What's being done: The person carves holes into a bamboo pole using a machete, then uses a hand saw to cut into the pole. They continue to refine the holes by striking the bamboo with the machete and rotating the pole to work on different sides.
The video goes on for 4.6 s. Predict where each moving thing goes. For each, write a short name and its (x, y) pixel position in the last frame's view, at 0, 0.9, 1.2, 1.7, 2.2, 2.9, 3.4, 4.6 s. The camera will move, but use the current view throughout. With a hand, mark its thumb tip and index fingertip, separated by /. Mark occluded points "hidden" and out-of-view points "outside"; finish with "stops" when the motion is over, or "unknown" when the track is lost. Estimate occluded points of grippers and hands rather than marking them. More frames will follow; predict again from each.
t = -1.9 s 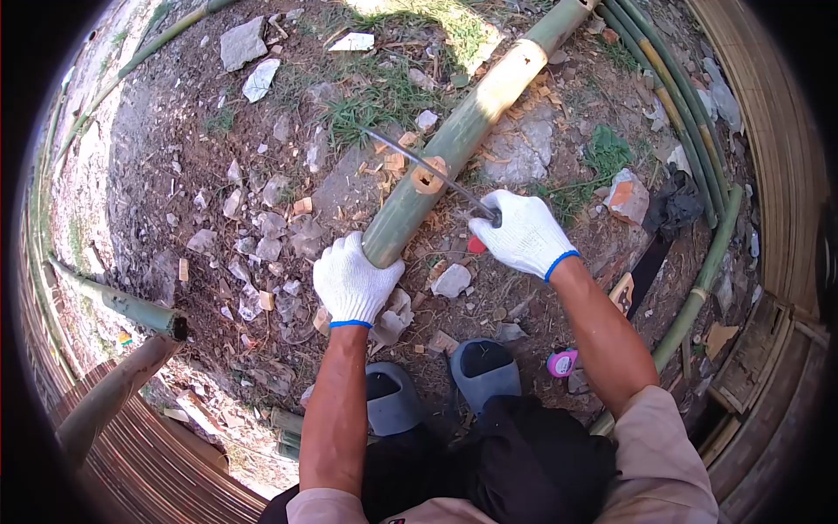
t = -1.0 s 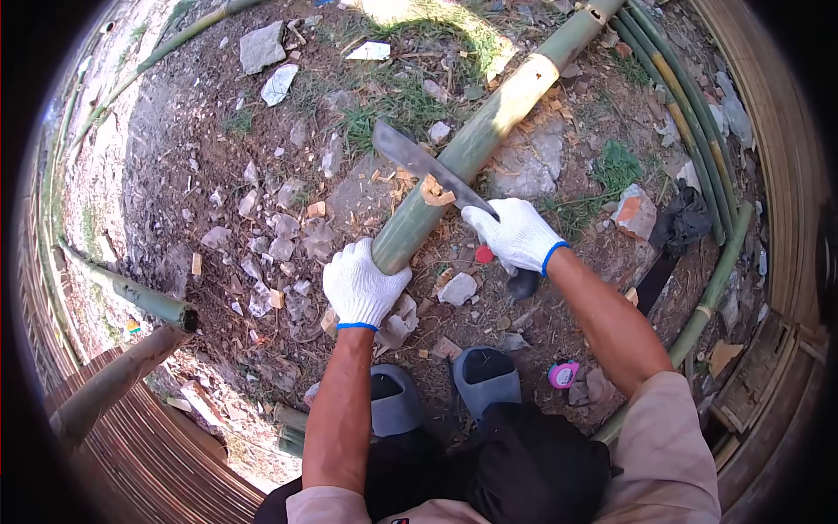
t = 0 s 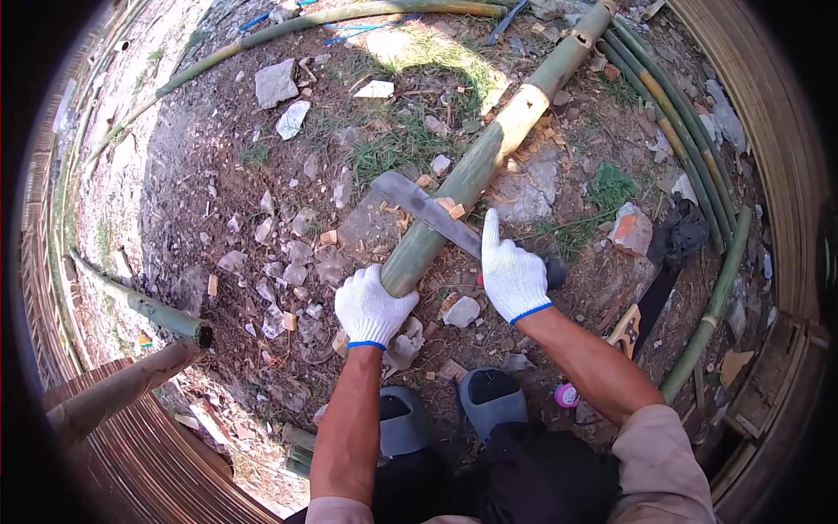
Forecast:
thick green bamboo pole with carved holes: (500, 135) (494, 145) (512, 126) (499, 142) (480, 163) (538, 180) (514, 169) (519, 109)
machete with curved black handle: (461, 236) (477, 180) (486, 218) (597, 297) (589, 298) (593, 305) stops
left hand: (409, 290)/(379, 271) (411, 294)/(383, 278) (414, 294)/(385, 277) (353, 296)/(337, 286) (377, 354)/(340, 319) (447, 401)/(409, 378) (408, 380)/(375, 359) (438, 262)/(403, 240)
right hand: (492, 258)/(494, 210) (477, 220)/(483, 243) (498, 249)/(506, 260) (585, 319)/(579, 330) (575, 310)/(573, 313) (489, 259)/(516, 242) (452, 268)/(475, 250) (479, 135)/(514, 134)

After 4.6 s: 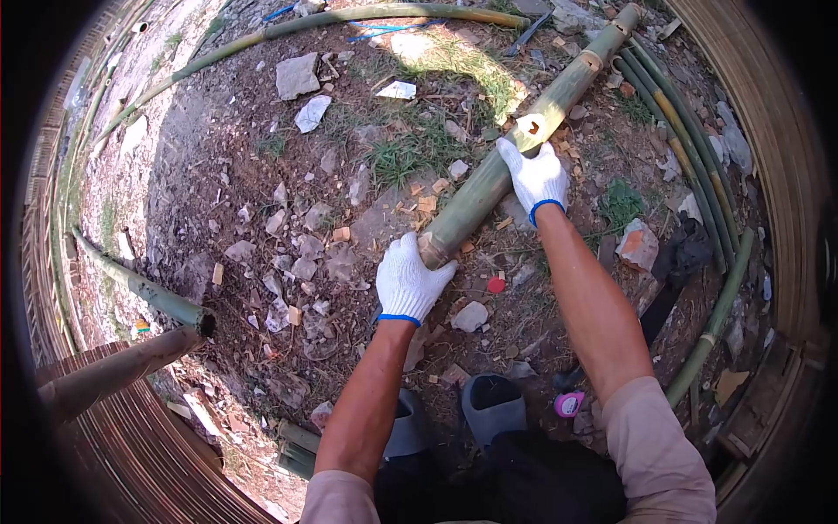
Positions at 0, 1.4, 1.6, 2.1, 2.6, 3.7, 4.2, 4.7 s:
thick green bamboo pole with carved holes: (540, 121) (544, 120) (546, 120) (544, 121) (545, 120) (537, 128) (536, 134) (538, 144)
hand saw with wooden handle: (657, 312) (657, 312) (657, 312) (657, 312) (669, 316) (547, 252) (520, 314) (510, 300)
crumpled black plastic bag: (683, 252) (683, 252) (683, 252) (683, 252) (683, 252) (365, 116) (372, 131) hidden
left hand: (450, 266)/(416, 242) (444, 269)/(416, 246) (444, 267)/(414, 243) (445, 270)/(415, 245) (444, 268)/(416, 246) (431, 243)/(413, 234) (434, 241)/(414, 234) (439, 243)/(416, 236)
right hand: (499, 143)/(531, 145) (586, 400)/(604, 386) (572, 413)/(580, 399) (585, 402)/(601, 388) (621, 372)/(633, 363) (631, 390)/(606, 373) (594, 408)/(583, 395) (584, 396)/(580, 385)

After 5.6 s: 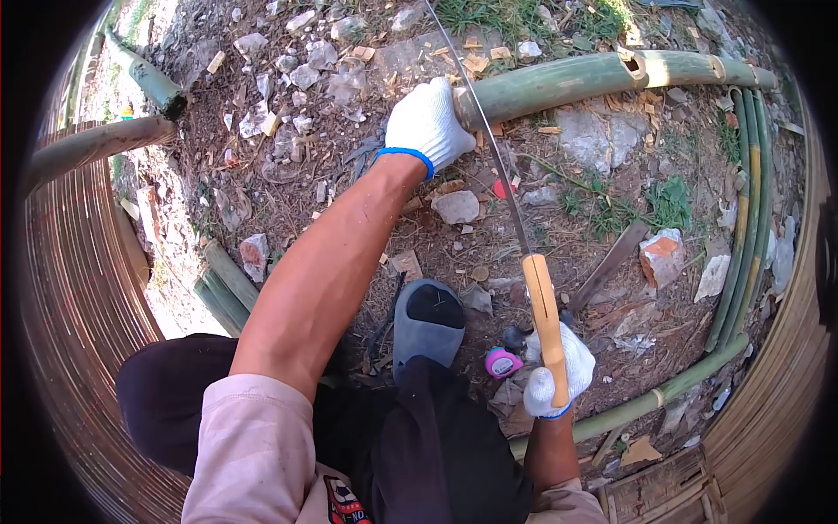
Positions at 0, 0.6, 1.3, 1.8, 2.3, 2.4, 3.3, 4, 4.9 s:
thick green bamboo pole with carved holes: (626, 69) (623, 75) (616, 76) (614, 80) (615, 77) (615, 74) (623, 70) (641, 67) (647, 67)
hand saw with wooden handle: (513, 210) (539, 267) (540, 258) (529, 198) (515, 187) (532, 259) (513, 149) (700, 335) (659, 323)
left hand: (476, 136)/(443, 104) (462, 129)/(441, 102) (461, 122)/(449, 103) (464, 115)/(450, 93) (447, 117)/(443, 98) (447, 118)/(444, 99) (451, 119)/(444, 99) (460, 142)/(445, 98) (454, 140)/(436, 103)
right hand: (532, 365)/(535, 345) (556, 417)/(547, 393) (553, 415)/(545, 375) (540, 346)/(538, 329) (504, 340)/(514, 330) (533, 399)/(528, 374) (521, 290)/(524, 282) (628, 400)/(626, 395) (543, 319)/(571, 322)

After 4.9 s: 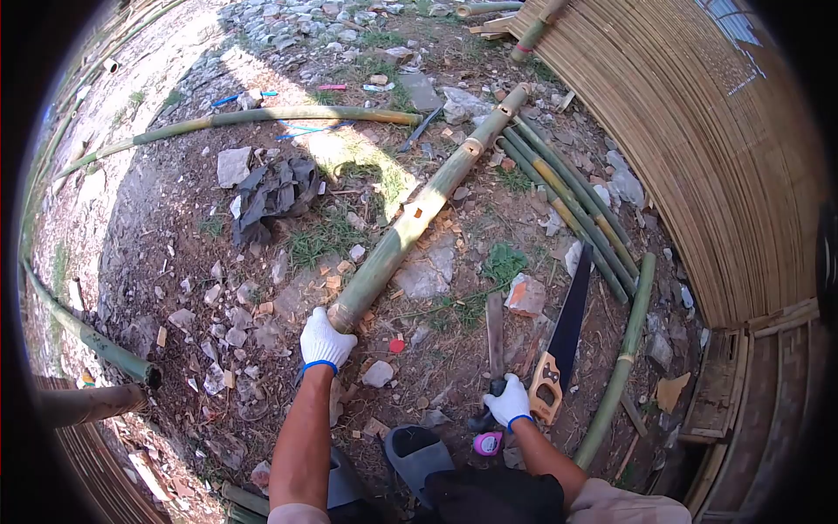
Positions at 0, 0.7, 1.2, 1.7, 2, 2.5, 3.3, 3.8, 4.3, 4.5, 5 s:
thick green bamboo pole with carved holes: (424, 206) (414, 212) (404, 218) (407, 218) (407, 219) (411, 211) (403, 223) stops
machete with curved black handle: (496, 360) (343, 291) (343, 246) (332, 300) (333, 301) (345, 255) (332, 290) (339, 262) (347, 307) (413, 233) (345, 303)
right hand: (486, 397)/(507, 383) (396, 311)/(397, 326) (409, 267)/(402, 284) (370, 319)/(383, 324) (360, 319)/(375, 322) (387, 270)/(398, 283) (365, 312)/(380, 317) (371, 283)/(386, 288) (367, 327)/(382, 329) (407, 291)/(410, 306) (359, 322)/(375, 324)

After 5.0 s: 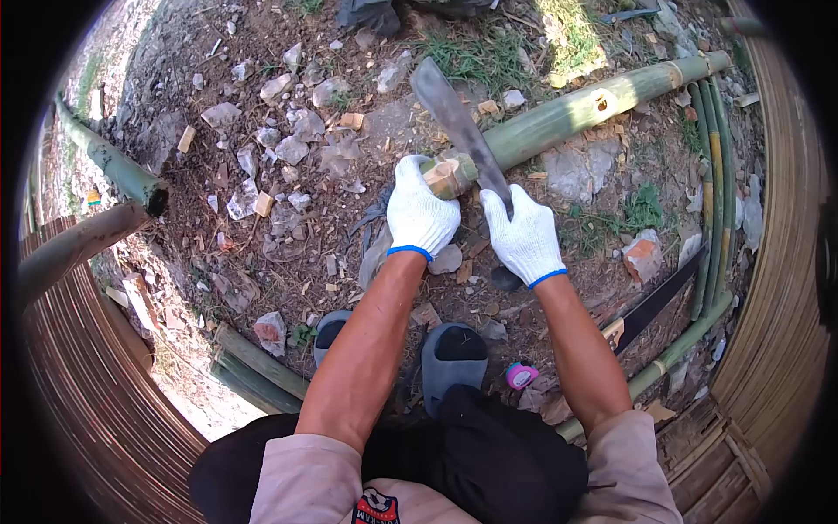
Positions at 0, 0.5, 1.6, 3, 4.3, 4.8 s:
thick green bamboo pole with carved holes: (598, 103) (603, 102) (634, 125) (422, 190) (332, 192) (345, 198)
machete with curved black handle: (484, 162) (487, 162) (622, 296) (622, 296) (622, 296) (613, 280)
left hand: (448, 194)/(424, 162) (451, 196)/(425, 164) (485, 247)/(456, 198) (559, 389)/(558, 349) (462, 187)/(434, 146) (477, 175)/(449, 133)
right hand: (483, 191)/(497, 201) (484, 198)/(498, 215) (588, 247)/(591, 247) (599, 417)/(623, 391) (564, 279)/(598, 259) (597, 288)/(595, 286)

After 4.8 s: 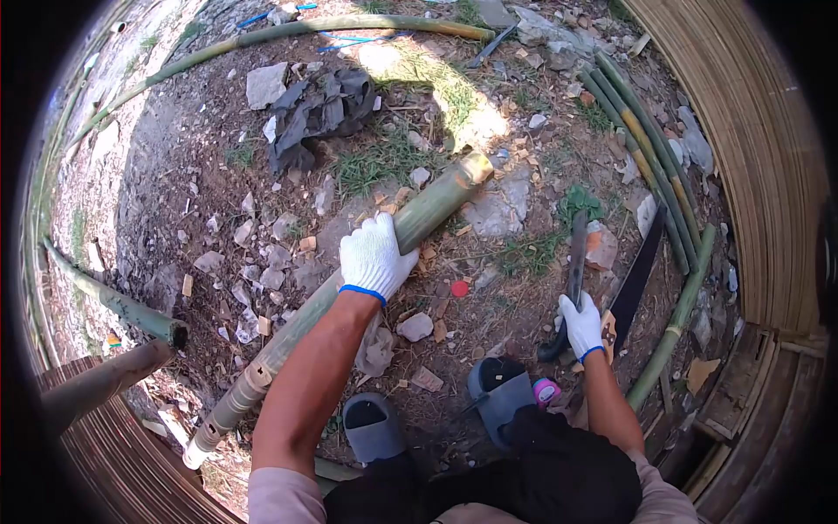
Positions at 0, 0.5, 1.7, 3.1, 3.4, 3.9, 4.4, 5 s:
thick green bamboo pole with carved holes: (321, 304) (358, 277) (355, 285) (348, 287) (349, 291) (342, 294) (351, 285) (348, 287)
machete with curved black handle: (575, 282) (554, 180) (558, 82) (493, 158) (516, 153) (539, 168) (527, 155) (541, 105)
left hand: (413, 251)/(380, 227) (433, 233)/(405, 209) (430, 236)/(400, 212) (434, 234)/(408, 197) (483, 297)/(468, 271) (440, 224)/(411, 206) (444, 230)/(406, 195) (430, 238)/(398, 216)
right hand: (565, 295)/(565, 294) (560, 203)/(555, 222) (558, 112)/(557, 130) (498, 175)/(506, 187) (522, 167)/(521, 187) (548, 180)/(539, 197) (539, 172)/(534, 194) (531, 146)/(531, 159)

